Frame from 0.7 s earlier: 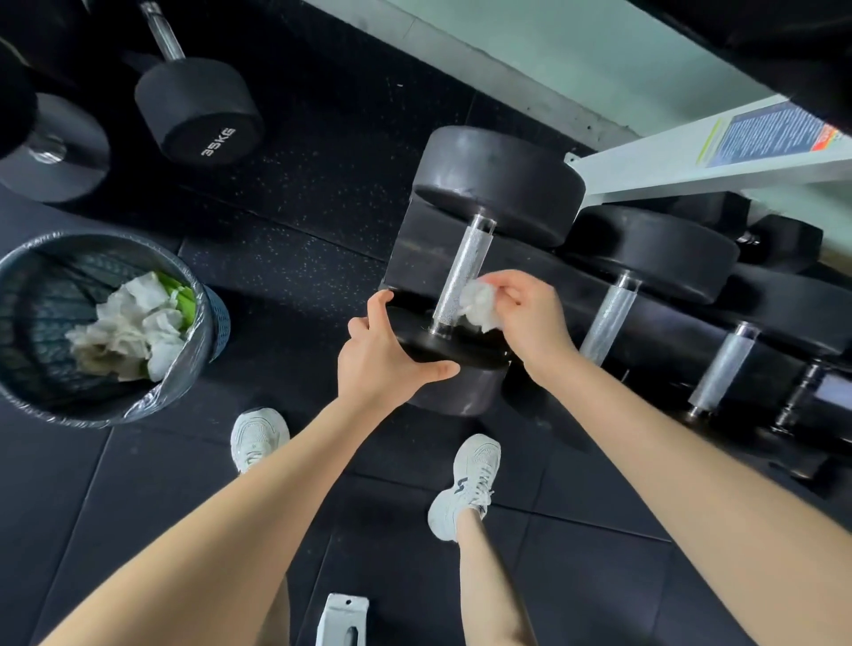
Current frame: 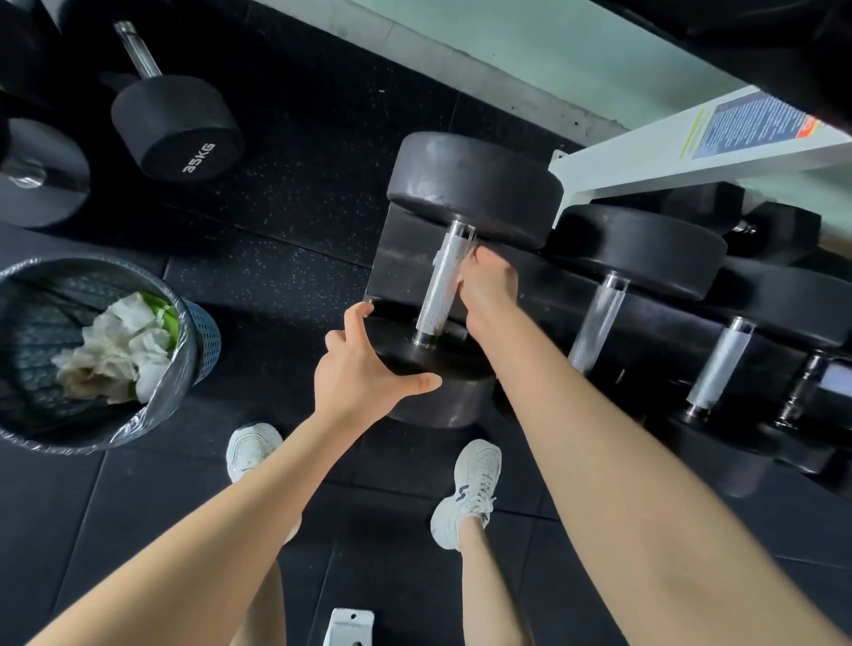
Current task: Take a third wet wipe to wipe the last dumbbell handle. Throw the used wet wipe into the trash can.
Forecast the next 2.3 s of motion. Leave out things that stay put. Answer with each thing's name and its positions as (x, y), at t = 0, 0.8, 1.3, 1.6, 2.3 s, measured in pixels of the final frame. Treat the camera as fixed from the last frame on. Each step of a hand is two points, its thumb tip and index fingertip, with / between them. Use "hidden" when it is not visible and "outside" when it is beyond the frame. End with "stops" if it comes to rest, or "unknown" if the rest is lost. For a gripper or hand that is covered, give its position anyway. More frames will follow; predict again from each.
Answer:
crumpled white wet wipe: (467, 253) (471, 240) (434, 327) (403, 344) outside
left hand: (436, 375)/(370, 304) (435, 375)/(373, 302) (420, 366)/(367, 299) (405, 345)/(396, 303) outside
right hand: (469, 262)/(449, 272) (486, 277)/(457, 267) (444, 328)/(416, 322) (417, 359)/(410, 337) (51, 418)/(29, 413)

